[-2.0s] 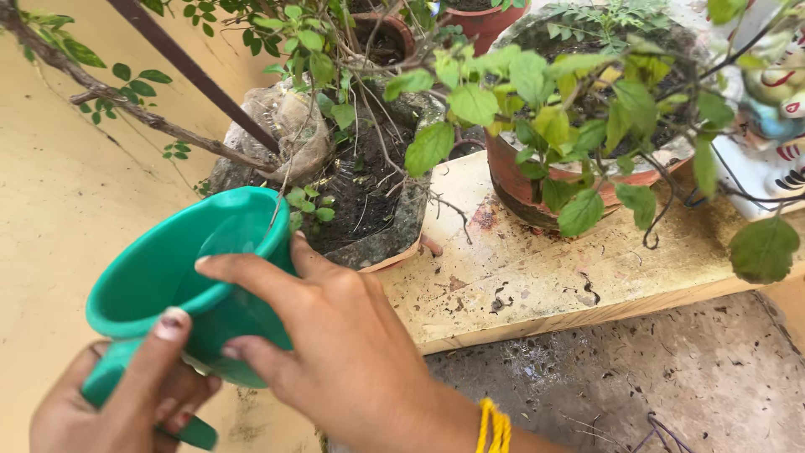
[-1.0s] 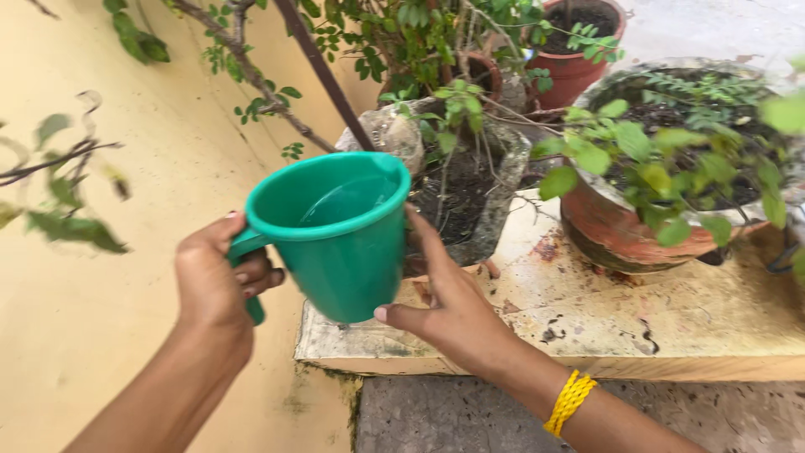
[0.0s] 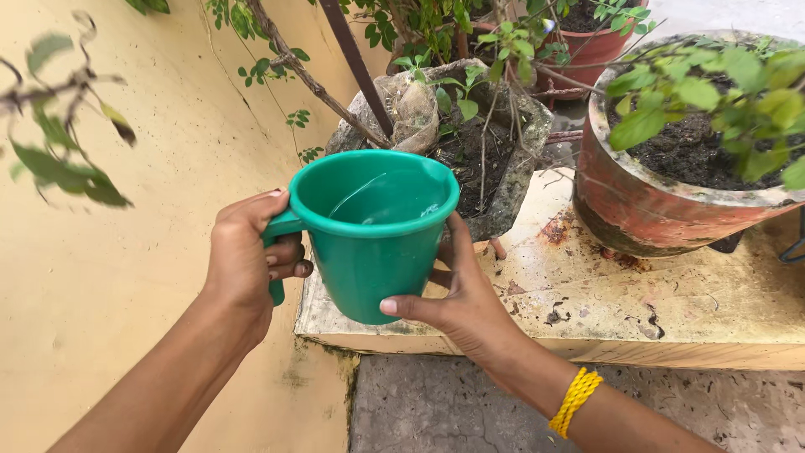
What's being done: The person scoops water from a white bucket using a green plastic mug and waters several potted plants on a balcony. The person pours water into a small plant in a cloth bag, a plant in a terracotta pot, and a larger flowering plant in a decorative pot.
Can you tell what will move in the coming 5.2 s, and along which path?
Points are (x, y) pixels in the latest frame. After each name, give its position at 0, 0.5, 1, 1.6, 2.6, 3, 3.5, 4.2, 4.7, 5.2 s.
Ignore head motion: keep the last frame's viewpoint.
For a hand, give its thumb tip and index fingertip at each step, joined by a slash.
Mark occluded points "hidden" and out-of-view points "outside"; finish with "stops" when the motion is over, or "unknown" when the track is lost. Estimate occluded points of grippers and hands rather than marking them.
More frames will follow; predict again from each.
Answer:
green plastic mug: (372, 234) (381, 238) (364, 232) (374, 226) (407, 224) (394, 235) (399, 233) (386, 229) (475, 296) (693, 342)
left hand: (280, 189)/(281, 222) (288, 189)/(294, 219) (280, 173)/(270, 203) (291, 166)/(283, 192) (325, 155)/(318, 181) (315, 168)/(304, 195) (324, 163)/(312, 190) (307, 164)/(295, 189) (400, 246)/(403, 270) (632, 311)/(615, 333)
right hand: (383, 310)/(446, 205) (399, 299)/(449, 192) (376, 287)/(435, 195) (390, 271)/(439, 192) (427, 264)/(473, 190) (415, 274)/(461, 202) (422, 268)/(467, 200) (408, 270)/(455, 198) (509, 363)/(524, 259) (767, 383)/(789, 317)

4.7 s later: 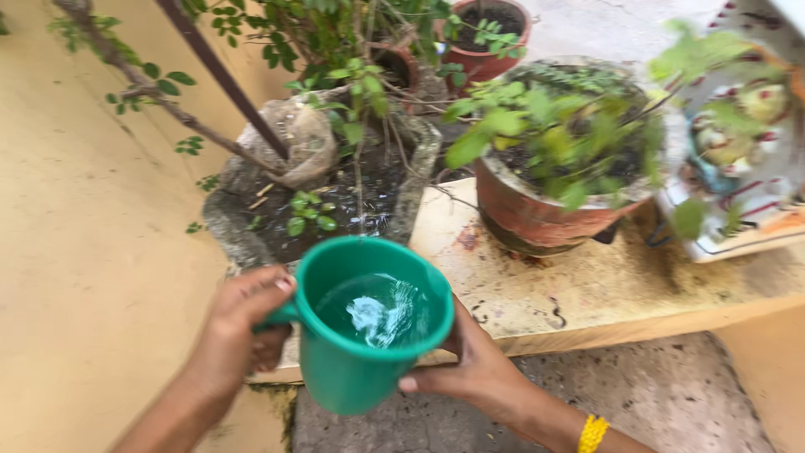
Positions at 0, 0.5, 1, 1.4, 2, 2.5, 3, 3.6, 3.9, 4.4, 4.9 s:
green plastic mug: (367, 322) (569, 337) (711, 302) (769, 298) (791, 225) outside (801, 184) (792, 176) (791, 180) (695, 274) (595, 327)
left hand: (283, 281)/(289, 306) (518, 315)/(506, 338) (695, 300)/(681, 316) outside/(785, 339) outside (696, 263)/(727, 267) (658, 261)/(649, 239) (699, 224)/(643, 189) (704, 229)/(643, 191) (705, 322)/(659, 308) (607, 378)/(584, 367)
right hand: (403, 387)/(418, 277) (631, 364)/(645, 301) (725, 334)/(747, 300) outside outside outside outside outside outside (738, 320)/(745, 292) (631, 379)/(626, 348)

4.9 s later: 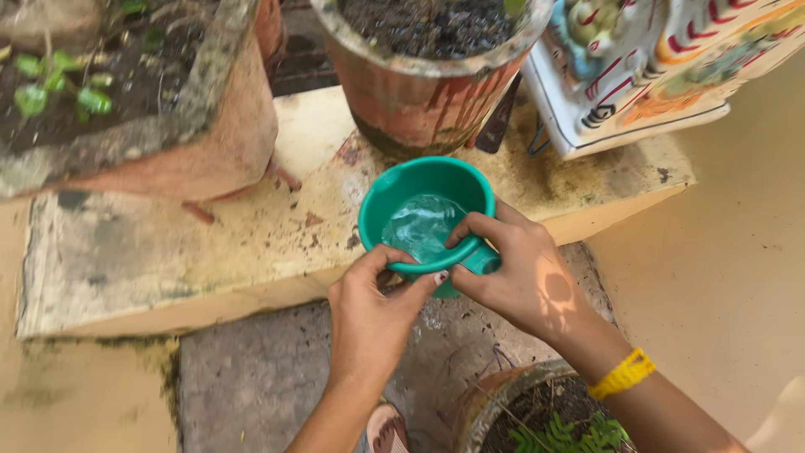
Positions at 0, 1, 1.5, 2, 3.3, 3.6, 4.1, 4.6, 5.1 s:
green plastic mug: (428, 223) (315, 355) (350, 356) (312, 448) outside outside outside outside outside
left hand: (435, 275)/(416, 268) (347, 418)/(325, 404) (382, 413)/(360, 407) outside outside outside outside outside outside
right hand: (460, 274)/(460, 244) (363, 405)/(369, 379) (399, 392)/(400, 371) outside/(369, 432) outside outside outside outside outside

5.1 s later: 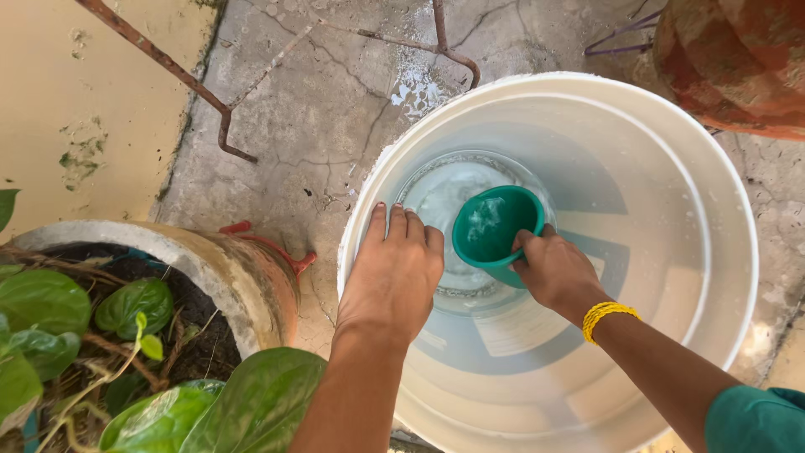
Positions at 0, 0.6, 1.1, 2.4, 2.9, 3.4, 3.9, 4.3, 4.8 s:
green plastic mug: (499, 233) (476, 228) (494, 249) outside hidden hidden hidden hidden hidden
left hand: (413, 267)/(417, 230) (418, 274)/(422, 243) (419, 279)/(430, 254) outside/(722, 438) unknown
right hand: (516, 266)/(520, 251) (489, 256)/(487, 242) (519, 284)/(517, 273) outside unknown

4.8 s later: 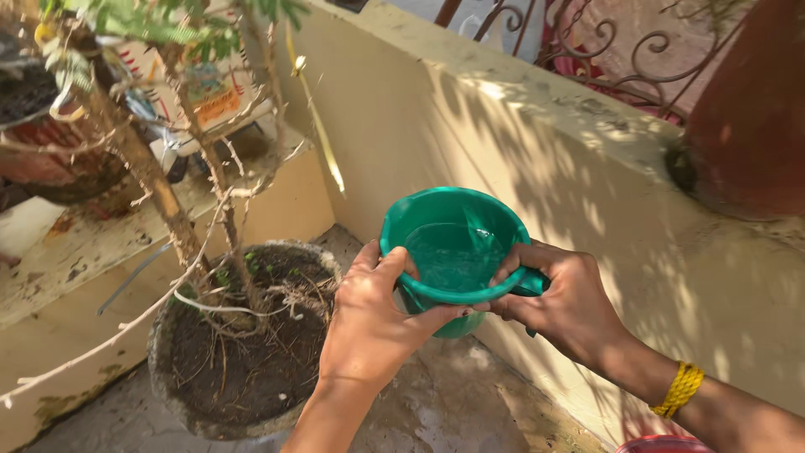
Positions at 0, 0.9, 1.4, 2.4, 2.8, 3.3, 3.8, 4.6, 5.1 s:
green plastic mug: (454, 257) hidden hidden hidden hidden hidden outside outside outside

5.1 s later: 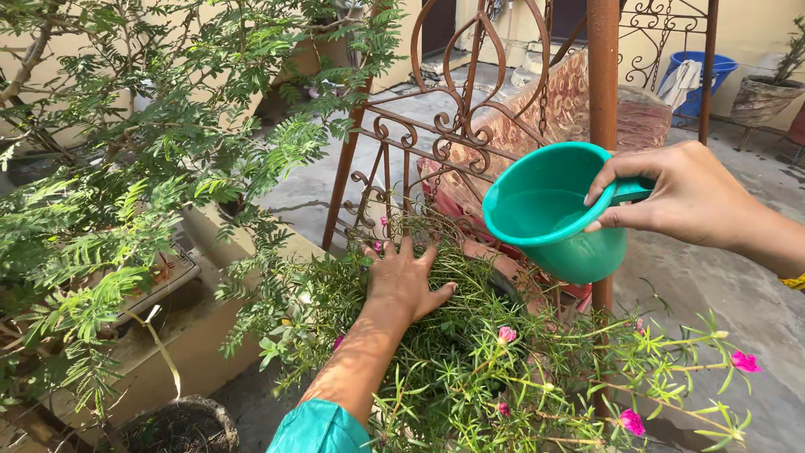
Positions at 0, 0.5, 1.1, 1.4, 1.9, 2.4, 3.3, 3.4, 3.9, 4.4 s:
green plastic mug: (560, 211) (551, 217) (553, 214) (542, 214) (533, 207) (547, 213) (552, 216) (547, 215) (523, 206) (540, 204)
right hand: (593, 228)/(597, 204) (577, 234)/(578, 206) (574, 233)/(581, 205) (562, 232)/(567, 203) (552, 223)/(557, 196) (567, 229)/(570, 199) (572, 235)/(575, 203) (565, 234)/(566, 201) (539, 223)/(545, 193) (556, 220)/(561, 191)

